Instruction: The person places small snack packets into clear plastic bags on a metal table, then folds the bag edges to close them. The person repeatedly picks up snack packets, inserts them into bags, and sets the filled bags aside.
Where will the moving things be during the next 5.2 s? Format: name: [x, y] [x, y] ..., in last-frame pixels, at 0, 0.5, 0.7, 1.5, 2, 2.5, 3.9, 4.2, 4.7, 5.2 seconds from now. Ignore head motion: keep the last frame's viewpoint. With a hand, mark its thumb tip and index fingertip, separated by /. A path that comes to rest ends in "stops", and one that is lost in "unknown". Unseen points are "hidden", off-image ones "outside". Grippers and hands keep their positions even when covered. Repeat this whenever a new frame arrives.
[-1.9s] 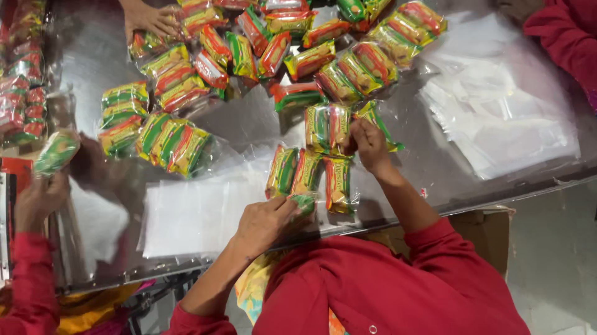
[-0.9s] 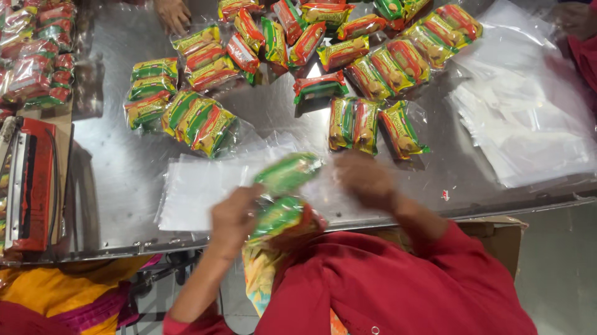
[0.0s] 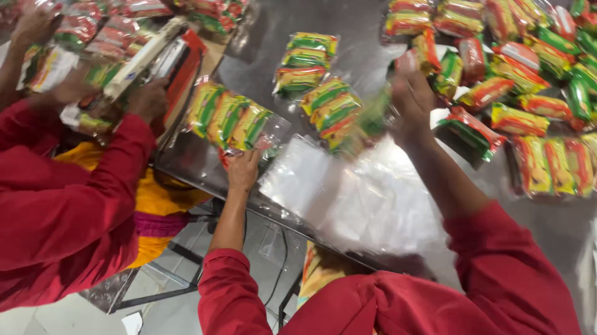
clear bag of snack packets: [229, 118] [215, 110] [206, 103] [236, 135] stops
clear bag of snack packets: [373, 121] [247, 77] [267, 47] stops
clear bag of snack packets: [555, 166] [555, 166] [555, 166] [557, 165] [494, 162] [415, 101] [256, 84] [256, 84] [256, 84] hidden
clear bag of snack packets: outside outside outside outside [594, 163] [533, 52] [256, 78] stops
clear bag of snack packets: hidden hidden hidden outside outside outside [582, 189] [559, 198] [480, 177] [286, 113]
left hand: [254, 156]/[258, 149] [235, 146]/[239, 130] [220, 143]/[222, 125] [499, 203]/[536, 185] [552, 201]/[549, 196] [373, 48]/[381, 47] [400, 234]/[397, 205] [399, 242]/[399, 215] [369, 227]/[374, 212] [388, 222]/[390, 208]
right hand: [401, 81]/[397, 81] [253, 100]/[257, 101] [254, 145]/[251, 130] outside outside outside/[595, 36] [582, 161]/outside [567, 185]/outside [528, 163]/[523, 160] [321, 124]/[322, 111]

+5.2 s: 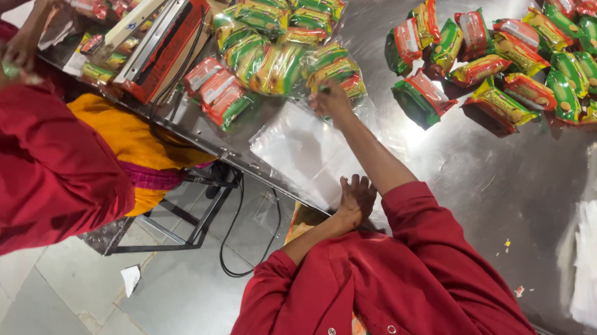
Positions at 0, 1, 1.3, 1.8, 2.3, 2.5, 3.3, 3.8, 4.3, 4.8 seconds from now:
red and green snack packets: [424, 98] [455, 183] [476, 191] [428, 188] [400, 190] [403, 189] [409, 191] [430, 190] [395, 186] [451, 190]
empty clear plastic bag: hidden [408, 182] [408, 182] [416, 190] [427, 183] [426, 182] [428, 186] [437, 201] [460, 215] [464, 219]
left hand: [372, 194]/[375, 181] [334, 213]/[333, 211] [357, 203]/[349, 204] [386, 235]/[392, 229] [366, 208]/[372, 200] [357, 214]/[363, 210] [355, 231]/[363, 209] [378, 217]/[371, 212] [368, 215]/[375, 215] [367, 200]/[378, 181]
right hand: [313, 92]/[315, 80] [454, 211]/[471, 180] [478, 221]/[499, 190] [438, 209]/[448, 184] [417, 203]/[411, 180] [420, 202]/[414, 180] [427, 208]/[422, 183] [433, 213]/[445, 187] [398, 202]/[409, 182] [440, 214]/[458, 184]

